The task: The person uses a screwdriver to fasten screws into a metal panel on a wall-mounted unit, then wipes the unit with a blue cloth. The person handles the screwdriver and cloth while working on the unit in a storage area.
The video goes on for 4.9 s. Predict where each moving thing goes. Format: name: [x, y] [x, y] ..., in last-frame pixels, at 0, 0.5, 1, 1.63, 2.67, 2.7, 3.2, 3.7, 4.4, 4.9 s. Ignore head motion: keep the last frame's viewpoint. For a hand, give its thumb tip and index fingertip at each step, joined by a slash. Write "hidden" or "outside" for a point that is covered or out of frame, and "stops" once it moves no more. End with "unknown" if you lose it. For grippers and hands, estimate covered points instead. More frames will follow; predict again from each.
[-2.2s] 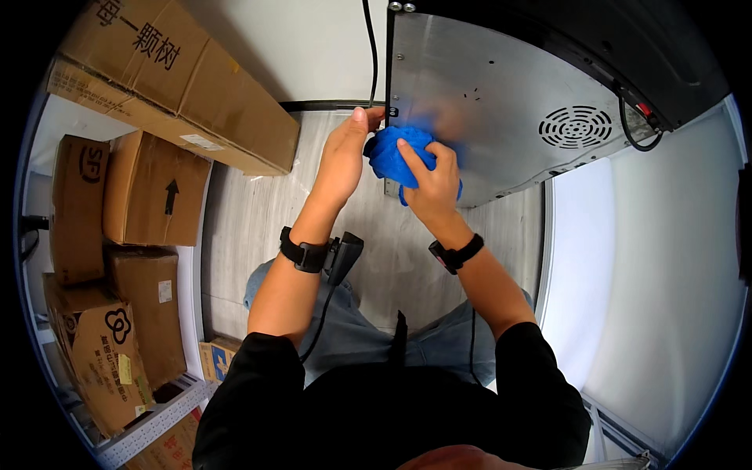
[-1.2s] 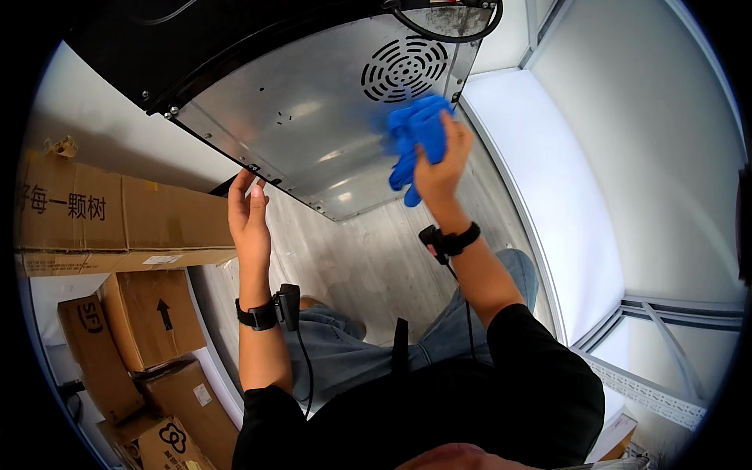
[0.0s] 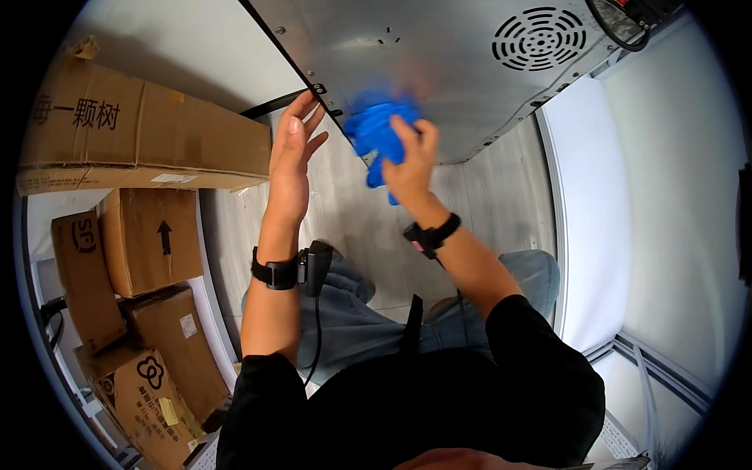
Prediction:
bright blue cleaning cloth: [380, 133] [492, 130] [501, 142] [504, 143] [351, 156] [355, 156] [473, 153] [475, 156] [374, 156] [447, 163]
left hand: [291, 115]/[311, 93] [319, 112]/[314, 96] [323, 113]/[309, 97] [323, 114]/[310, 98] [301, 106]/[321, 96] [300, 106]/[320, 96] [303, 114]/[312, 105] [310, 122]/[310, 109] [347, 141]/[341, 130] [366, 154]/[366, 163]
right hand: [392, 152]/[396, 119] [494, 139]/[509, 114] [508, 144]/[528, 125] [511, 146]/[526, 123] [362, 172]/[362, 145] [368, 172]/[367, 145] [474, 156]/[492, 140] [482, 155]/[503, 141] [375, 162]/[400, 146] [448, 168]/[475, 161]

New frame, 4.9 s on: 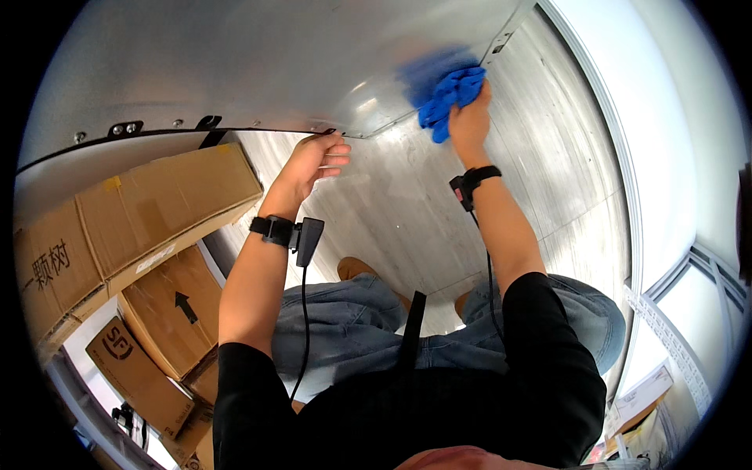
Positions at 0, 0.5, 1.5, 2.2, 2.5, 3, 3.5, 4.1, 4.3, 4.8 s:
bright blue cleaning cloth: [450, 96] [399, 117] outside hidden hidden hidden hidden hidden hidden outside
left hand: [337, 131]/[343, 141] [327, 134]/[341, 136] [188, 115]/[147, 92] [179, 101]/[155, 90] [183, 93]/[159, 86] [191, 87]/[161, 79] [189, 92]/[173, 86] [184, 96]/[168, 90] [185, 96]/[168, 90] [176, 93]/[163, 89]
right hand: [453, 102]/[483, 81] [388, 120]/[436, 102] unknown

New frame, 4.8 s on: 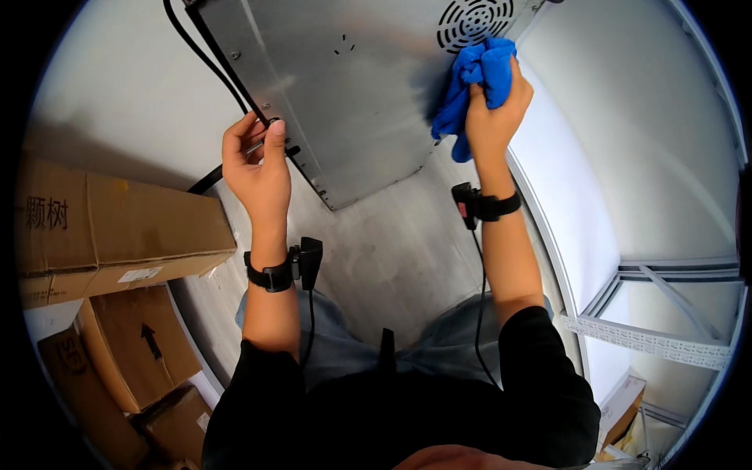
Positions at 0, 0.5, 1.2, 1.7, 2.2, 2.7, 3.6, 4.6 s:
bright blue cleaning cloth: [476, 85] [354, 142] [351, 145] outside outside outside hidden hidden
right hand: [474, 84]/[507, 56] [369, 158]/[376, 121] [360, 158]/[381, 124] [350, 6]/outside [518, 8]/outside [294, 0]/outside unknown

